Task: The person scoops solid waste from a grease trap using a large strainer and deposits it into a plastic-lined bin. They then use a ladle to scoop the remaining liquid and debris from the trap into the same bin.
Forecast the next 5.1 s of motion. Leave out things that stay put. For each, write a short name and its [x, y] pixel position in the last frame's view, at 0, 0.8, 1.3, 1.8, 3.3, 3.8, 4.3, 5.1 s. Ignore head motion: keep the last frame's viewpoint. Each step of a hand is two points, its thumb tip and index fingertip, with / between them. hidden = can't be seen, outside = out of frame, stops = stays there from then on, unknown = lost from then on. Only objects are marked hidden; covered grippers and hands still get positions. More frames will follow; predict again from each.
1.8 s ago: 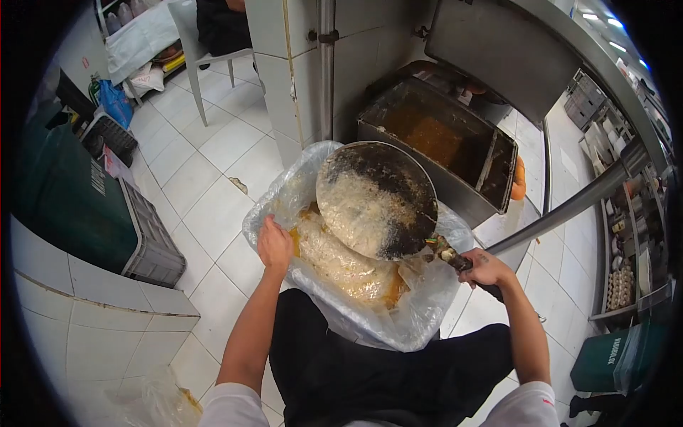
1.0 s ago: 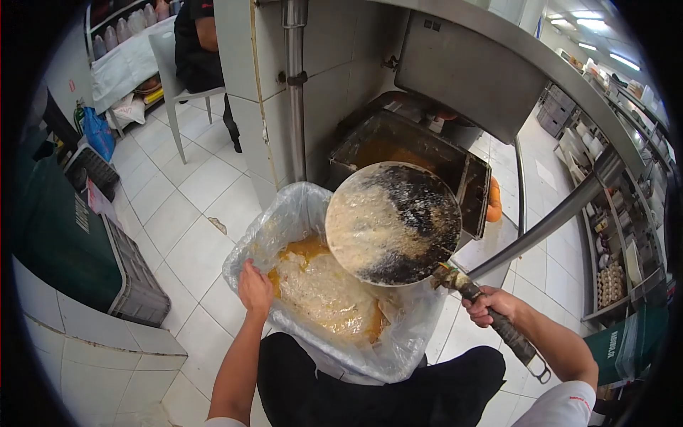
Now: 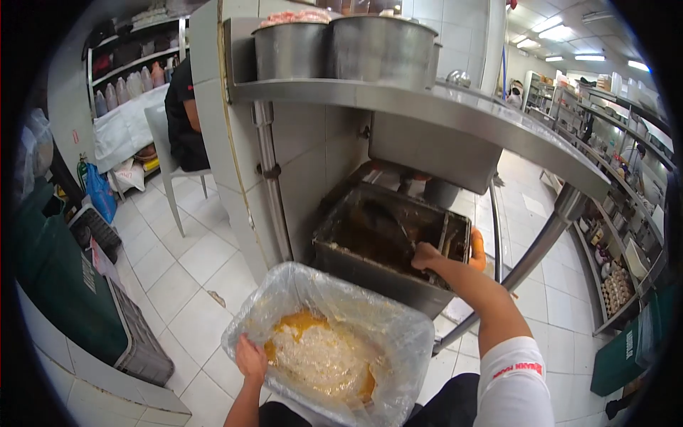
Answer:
large long-handled metal strainer: [388, 221] [388, 237] [389, 234] [384, 230] [386, 234] [382, 236] [398, 227] [408, 221]
right hand: [420, 264]/[422, 261] [430, 249]/[425, 235] [434, 227]/[433, 225] [435, 221]/[428, 217] [425, 230]/[431, 228] [398, 229]/[402, 224] [446, 236]/[446, 231] [451, 226]/[453, 225]

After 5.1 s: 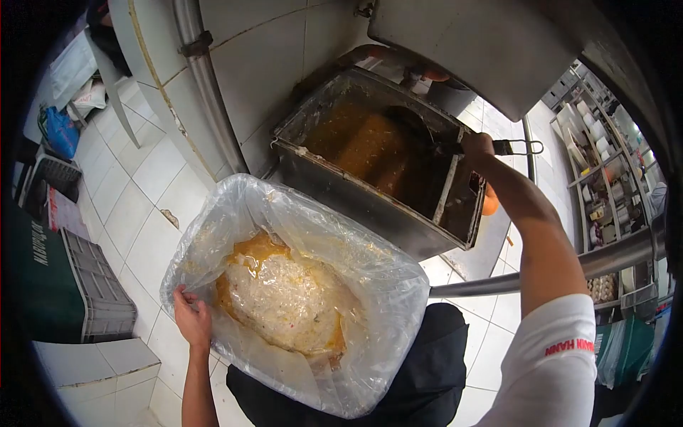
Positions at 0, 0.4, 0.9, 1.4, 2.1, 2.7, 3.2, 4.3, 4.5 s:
large long-handled metal strainer: [413, 127] [412, 131] [421, 148] [419, 161] [417, 166] [415, 170] [415, 170] [410, 170] [409, 170]
right hand: [471, 149]/[473, 149] [475, 149]/[473, 147] [484, 163]/[479, 157] [484, 169]/[480, 163] unknown

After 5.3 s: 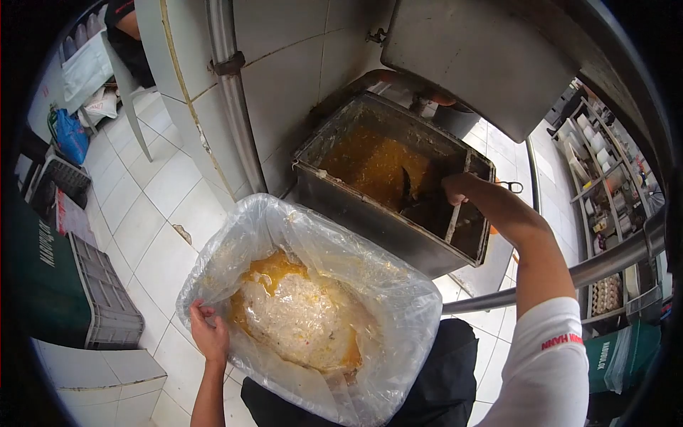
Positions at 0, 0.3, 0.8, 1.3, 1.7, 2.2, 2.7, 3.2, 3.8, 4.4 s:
large long-handled metal strainer: [411, 192] [406, 194] [402, 196] [399, 193] [403, 194] [402, 195] [398, 198] [397, 197] [397, 195] [401, 193]
right hand: [461, 201]/[459, 200] [450, 200]/[453, 201] [442, 206]/[441, 207] [439, 206]/[441, 206] [436, 209]/[440, 208] [424, 211]/[432, 208] [412, 209]/[420, 209] [417, 207]/[420, 208] [417, 210]/[420, 214] [419, 213]/[422, 213]

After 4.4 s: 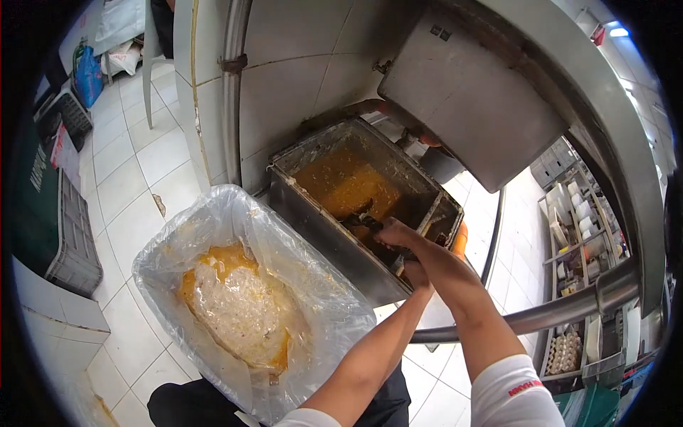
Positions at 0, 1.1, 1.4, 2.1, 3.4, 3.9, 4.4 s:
large long-handled metal strainer: [361, 216] [355, 201] [354, 200] [355, 181] [359, 195] [360, 217] [295, 267]
left hand: [436, 256]/[425, 256] [432, 277]/[427, 274] [435, 280]/[428, 276] [440, 272]/[429, 277] [405, 317]/[402, 321] [421, 364]/[416, 364] outside/[392, 424]
right hand: [374, 238]/[378, 239] [378, 245]/[386, 252] [378, 246]/[386, 250] [387, 236]/[392, 240] [365, 262]/[372, 264] [374, 304]/[383, 298] [349, 388]/[362, 382]

